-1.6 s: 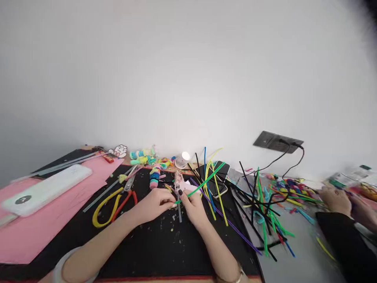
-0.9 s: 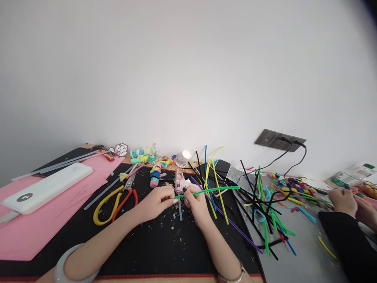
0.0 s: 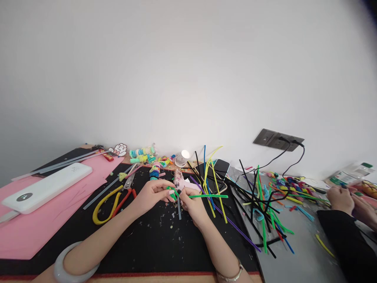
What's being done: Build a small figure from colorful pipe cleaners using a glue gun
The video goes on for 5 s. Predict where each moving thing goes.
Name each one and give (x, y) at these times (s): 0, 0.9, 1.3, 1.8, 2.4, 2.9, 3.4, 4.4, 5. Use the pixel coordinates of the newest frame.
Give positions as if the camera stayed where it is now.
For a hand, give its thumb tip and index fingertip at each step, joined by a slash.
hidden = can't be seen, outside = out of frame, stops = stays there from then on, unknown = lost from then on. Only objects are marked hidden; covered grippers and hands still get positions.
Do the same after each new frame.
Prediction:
green pipe cleaner: (196, 197) (191, 194) (188, 197) (185, 199) (183, 201) (185, 193) (180, 194) (186, 191) (187, 194)
left hand: (173, 191)/(175, 189) (172, 187)/(172, 184) (171, 183)/(171, 180) (174, 187)/(172, 193) (174, 188)/(169, 195) (177, 195)/(168, 201) (178, 214)/(168, 220) (177, 196)/(177, 202) (177, 192)/(175, 199)
right hand: (178, 191)/(185, 202) (183, 187)/(188, 199) (178, 191)/(180, 201) (175, 193)/(176, 203) (172, 197)/(174, 207) (177, 192)/(179, 202) (176, 196)/(182, 210) (182, 188)/(185, 201) (182, 192)/(188, 201)

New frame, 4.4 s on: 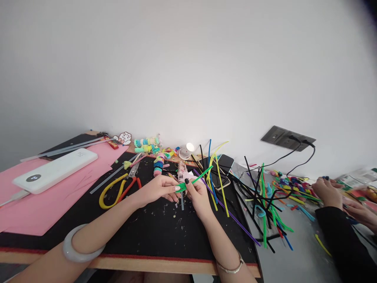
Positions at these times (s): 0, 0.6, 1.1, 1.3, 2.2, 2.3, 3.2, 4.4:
left hand: (182, 187)/(181, 193) (182, 184)/(179, 190) (177, 176)/(172, 178) (175, 177)/(169, 177) (176, 185)/(182, 187) (177, 186)/(182, 186) (179, 187)/(179, 189) (184, 191)/(180, 192)
right hand: (187, 180)/(189, 193) (187, 184)/(192, 193) (190, 181)/(192, 191) (187, 183)/(189, 193) (186, 185)/(188, 193) (186, 184)/(187, 192) (188, 182)/(190, 192) (186, 183)/(182, 184)

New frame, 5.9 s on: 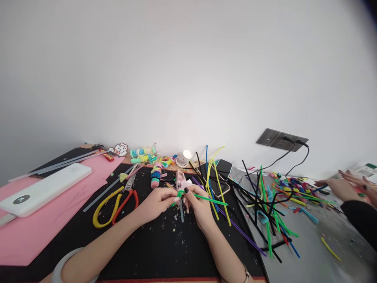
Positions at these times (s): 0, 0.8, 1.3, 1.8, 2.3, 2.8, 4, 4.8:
green pipe cleaner: (194, 196) (193, 197) (189, 203) (189, 202) (188, 198) (187, 195) (190, 194) (190, 200)
left hand: (180, 198)/(177, 205) (179, 194)/(178, 198) (177, 189)/(178, 188) (178, 191)/(178, 191) (176, 188)/(174, 190) (173, 183)/(170, 185) (178, 189)/(175, 190) (173, 196)/(178, 204)
right hand: (186, 189)/(186, 197) (184, 191)/(184, 199) (179, 196)/(178, 206) (180, 197)/(176, 206) (185, 193)/(180, 206) (184, 191)/(177, 191) (186, 193)/(184, 193) (181, 198)/(182, 203)

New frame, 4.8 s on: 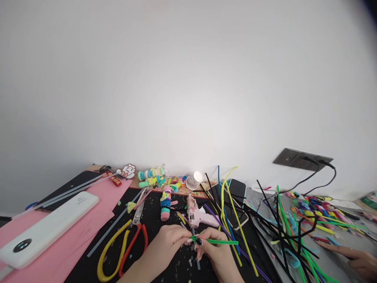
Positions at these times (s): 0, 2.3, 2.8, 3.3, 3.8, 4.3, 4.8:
green pipe cleaner: (207, 241) (158, 182) (156, 181) (170, 199) (171, 205) (174, 210) (173, 210)
scissors with yellow and red handles: (131, 232) (146, 244) (202, 243) (200, 247) (195, 247) stops
left hand: (187, 235)/(193, 244) (157, 202)/(156, 197) (159, 199)/(156, 198) (171, 210)/(168, 211) (170, 213)/(168, 216) (174, 217)/(170, 221) (174, 217)/(170, 222)
right hand: (197, 240)/(197, 244) (153, 261)/(160, 227) (196, 268)/(197, 248) (191, 243)/(195, 240) (192, 246)/(201, 248) (190, 249)/(200, 253) (191, 249)/(200, 255)

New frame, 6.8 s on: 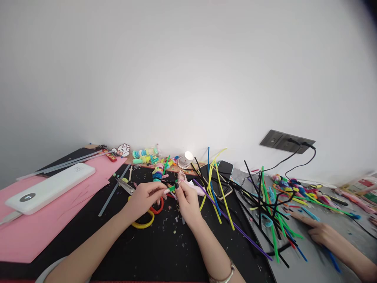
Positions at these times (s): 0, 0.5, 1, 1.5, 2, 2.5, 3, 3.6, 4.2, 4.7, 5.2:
green pipe cleaner: (172, 189) (170, 194) (170, 195) (173, 186) (178, 180) (176, 183) (168, 176) (168, 176) (166, 178) (162, 176) (160, 180)
pink glue gun: (186, 184) (186, 184) (186, 184) (186, 184) (186, 184) (186, 184) (186, 184) (186, 184) (184, 187) (186, 186) (193, 180)
bunch of yellow, blue and purple pipe cleaners: (216, 191) (216, 191) (216, 191) (216, 191) (216, 191) (216, 191) (216, 190) (226, 190) (222, 197) stops
left hand: (168, 190)/(168, 196) (168, 192)/(168, 201) (169, 194)/(170, 199) (170, 179)/(171, 184) (177, 180)/(177, 181) (174, 176)/(173, 179) (165, 171)/(162, 170) (165, 171)/(163, 171) (164, 171)/(164, 169) (158, 170)/(159, 165) (163, 170)/(163, 166)
right hand: (178, 185)/(182, 198) (177, 187)/(181, 199) (176, 188)/(179, 200) (180, 184)/(180, 195) (185, 184)/(185, 195) (182, 187)/(181, 198) (199, 185)/(194, 184) (212, 184)/(207, 181) (194, 193)/(190, 181) (195, 195)/(190, 180) (195, 183)/(193, 179)

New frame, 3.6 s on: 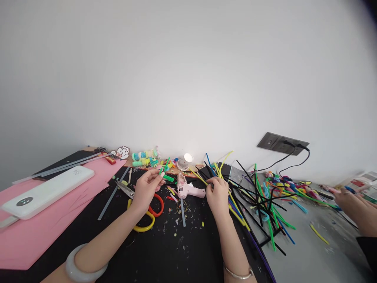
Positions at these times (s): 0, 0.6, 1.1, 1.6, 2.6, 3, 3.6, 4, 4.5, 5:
green pipe cleaner: (168, 178) (167, 180) (162, 179) (160, 182) (169, 176) stops
pink glue gun: (187, 189) (186, 188) (187, 187) (194, 181) (195, 186) stops
bunch of yellow, blue and purple pipe cleaners: (225, 191) (222, 198) stops
left hand: (166, 173)/(163, 173) (164, 173)/(164, 171) (158, 173)/(159, 167) (163, 172)/(163, 168) (167, 179)/(167, 175) (169, 178)/(166, 177) (168, 177)/(166, 175) (168, 178)/(165, 176) stops
right hand: (212, 185)/(206, 183) (194, 195)/(189, 183) (195, 196)/(189, 182) (194, 185)/(192, 181) (190, 190)/(188, 190) (189, 191)/(187, 189) (188, 191)/(186, 191) (188, 191)/(187, 192) (190, 189)/(188, 187) (190, 189)/(188, 192)

